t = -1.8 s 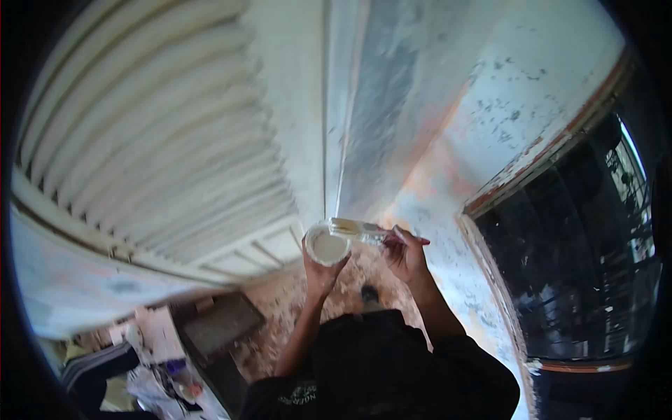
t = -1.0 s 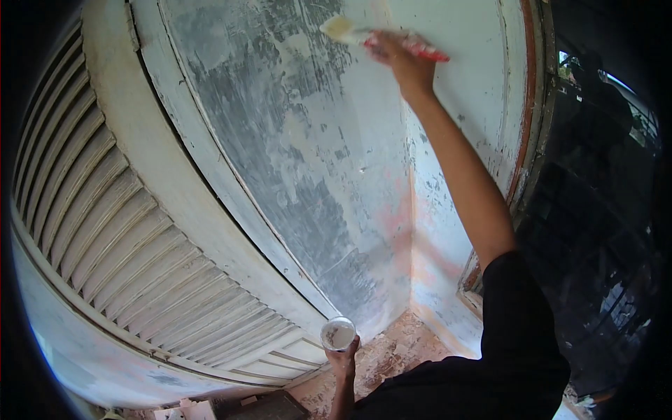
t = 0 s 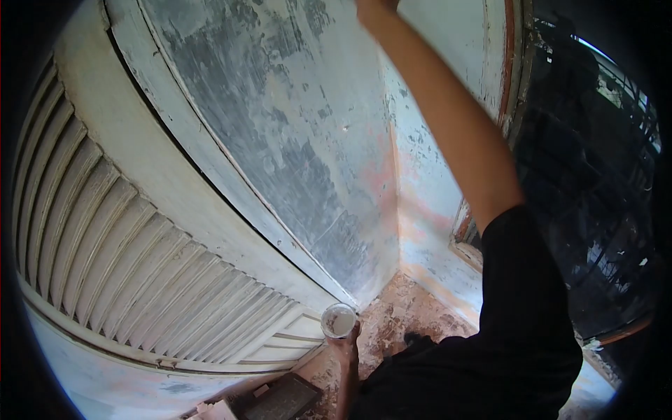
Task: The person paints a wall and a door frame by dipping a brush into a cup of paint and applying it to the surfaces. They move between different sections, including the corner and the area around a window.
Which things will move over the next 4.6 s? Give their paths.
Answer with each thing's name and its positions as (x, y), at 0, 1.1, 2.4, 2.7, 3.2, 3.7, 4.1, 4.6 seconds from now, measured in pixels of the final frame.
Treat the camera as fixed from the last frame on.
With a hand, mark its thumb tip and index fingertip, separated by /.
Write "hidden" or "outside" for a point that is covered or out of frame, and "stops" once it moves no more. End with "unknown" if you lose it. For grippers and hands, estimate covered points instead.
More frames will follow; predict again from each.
white plastic paint cup: (339, 321) (336, 332) (374, 318) (374, 316) (372, 319) (363, 327) (342, 341) (321, 342)
red-handled paintbrush: hidden hidden (385, 126) (386, 120) (403, 145) (384, 225) (382, 144) (398, 212)
left hand: (359, 323)/(336, 313) (357, 332)/(337, 325) (393, 318)/(372, 312) (393, 318)/(372, 313) (391, 321)/(371, 315) (380, 334)/(364, 323) (355, 347)/(336, 328) (342, 347)/(321, 331)
right hand: outside (361, 11)/(354, 18) (393, 115)/(392, 118) (397, 115)/(396, 118) (408, 143)/(405, 143) (384, 217)/(383, 224) (382, 141)/(380, 145) (396, 205)/(397, 208)

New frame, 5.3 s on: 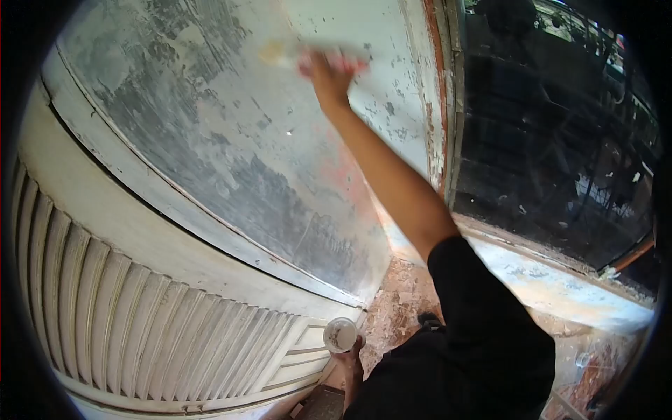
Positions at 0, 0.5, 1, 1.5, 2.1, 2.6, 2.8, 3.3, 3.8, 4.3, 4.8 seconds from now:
white plastic paint cup: (340, 335) (348, 322) (335, 310) (334, 327) (350, 290) (346, 295) (345, 294) (345, 284) (343, 258) (351, 268) (362, 299)
red-handled paintbrush: (310, 61) (363, 166) (360, 155) (356, 142) (352, 245) (343, 278) (345, 272) (369, 256) (380, 217) outside (329, 77)
left hand: (361, 337)/(337, 327) (369, 324)/(345, 313) (356, 310)/(330, 303) (355, 328)/(329, 319) (369, 291)/(342, 283) (366, 294)/(333, 285) (365, 293)/(333, 285) (366, 285)/(339, 277) (361, 260)/(337, 252) (371, 273)/(346, 264) (382, 304)/(360, 294)
right hand: (312, 57)/(314, 58) (358, 154)/(363, 156) outside (353, 138)/(357, 137) (345, 250)/(349, 247) (339, 284)/(347, 276) (340, 280)/(348, 275) (369, 245)/(371, 248) (396, 204)/(391, 212) outside (328, 74)/(340, 74)

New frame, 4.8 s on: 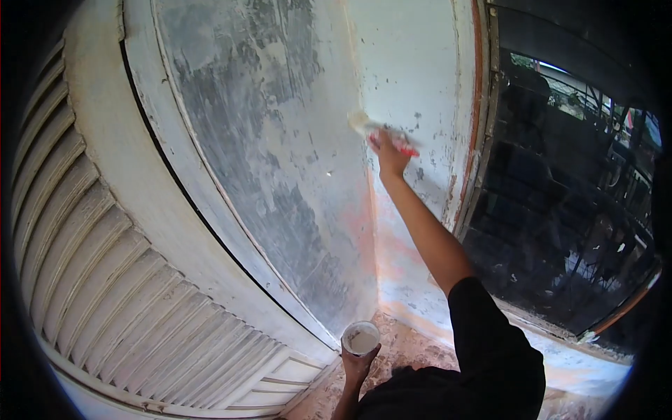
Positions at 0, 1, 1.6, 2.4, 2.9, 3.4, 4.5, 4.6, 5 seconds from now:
white plastic paint cup: (360, 338) (337, 346) (352, 352) (348, 350) (350, 353) (345, 355) hidden hidden (350, 354)
red-handled paintbrush: (378, 133) hidden (379, 174) (371, 151) (366, 129) hidden hidden hidden (383, 268)
left hand: (378, 345)/(358, 333) (359, 348)/(337, 341) (372, 357)/(349, 346) (370, 353)/(348, 343) (372, 356)/(349, 346) (367, 357)/(343, 349) unknown
right hand: (379, 130)/(388, 133) (350, 10)/outside (378, 161)/(387, 166) (375, 150)/(376, 144) (360, 119)/(372, 120) (359, 16)/(369, 18) unknown

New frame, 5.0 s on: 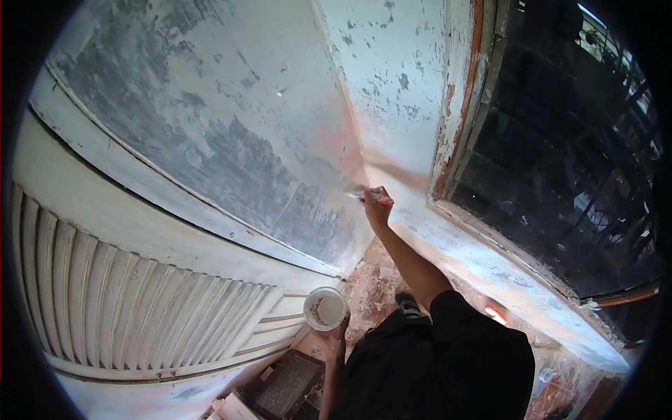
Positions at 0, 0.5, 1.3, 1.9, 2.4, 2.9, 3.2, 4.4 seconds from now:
white plastic paint cup: (326, 309) (330, 300) (338, 303) (310, 277) (307, 293) (298, 298) (299, 304) (373, 354)
red-handled paintbrush: (371, 195) (346, 31) (361, 97) (343, 221) (313, 271) (309, 256) (361, 241) outside
left hand: (348, 311)/(324, 300) (354, 303)/(329, 293) (361, 305)/(339, 296) (333, 280)/(302, 269) (330, 294)/(296, 283) (320, 298)/(287, 289) (323, 308)/(294, 293) (380, 368)/(381, 342)
right hand: (363, 188)/(366, 189) (346, 31)/(348, 31) (350, 94)/(361, 92) (358, 209)/(353, 204) (315, 269)/(318, 262) (317, 236)/(317, 238) (398, 222)/(375, 233) outside

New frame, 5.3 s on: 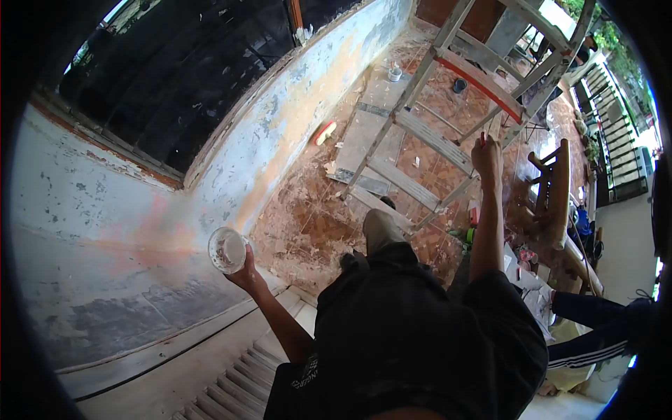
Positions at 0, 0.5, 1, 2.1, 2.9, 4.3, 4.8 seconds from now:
white plastic paint cup: (228, 250) (226, 248) (225, 255) (212, 179) (216, 161) (216, 176) (199, 177)
red-handled paintbrush: (483, 140) (481, 159) (453, 186) (362, 149) (384, 159) (279, 62) (289, 78)
metal stepladder with a red step: (479, 84) (443, 95) (408, 104) stops
left hand: (248, 246)/(222, 243) (245, 244)/(222, 240) (244, 251)/(219, 248) (229, 187)/(210, 173) (229, 174)/(213, 152) (233, 186)/(217, 169) (223, 178)/(198, 170)
right hand: (479, 137)/(482, 140) (478, 153)/(482, 164) (443, 180)/(458, 200) (354, 150)/(364, 175) (377, 151)/(388, 165) (290, 35)/(283, 48) (290, 52)/(287, 64)

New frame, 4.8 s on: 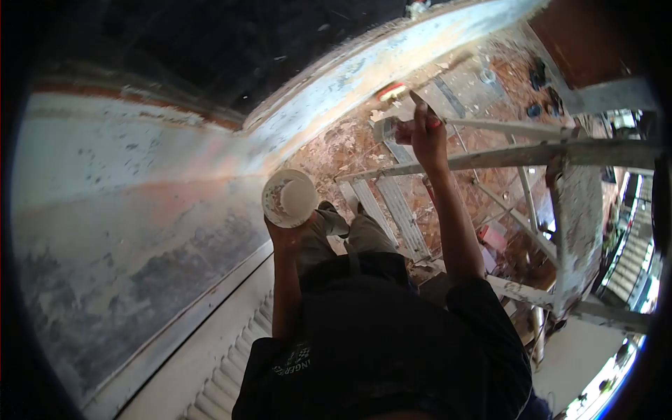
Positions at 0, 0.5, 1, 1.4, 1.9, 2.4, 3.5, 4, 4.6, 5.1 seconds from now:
white plastic paint cup: (289, 198) (274, 178) (135, 141) (77, 235) hidden hidden hidden hidden hidden outside
red-handled paintbrush: (404, 129) (381, 115) (336, 47) hidden hidden hidden hidden hidden hidden hidden
left hand: (314, 212)/(287, 186) (302, 192)/(253, 164) (154, 138)/(123, 137) (78, 218)/(72, 235) unknown
right hand: (419, 105)/(408, 103) (424, 81)/(398, 101) (339, 25)/(353, 36) unknown

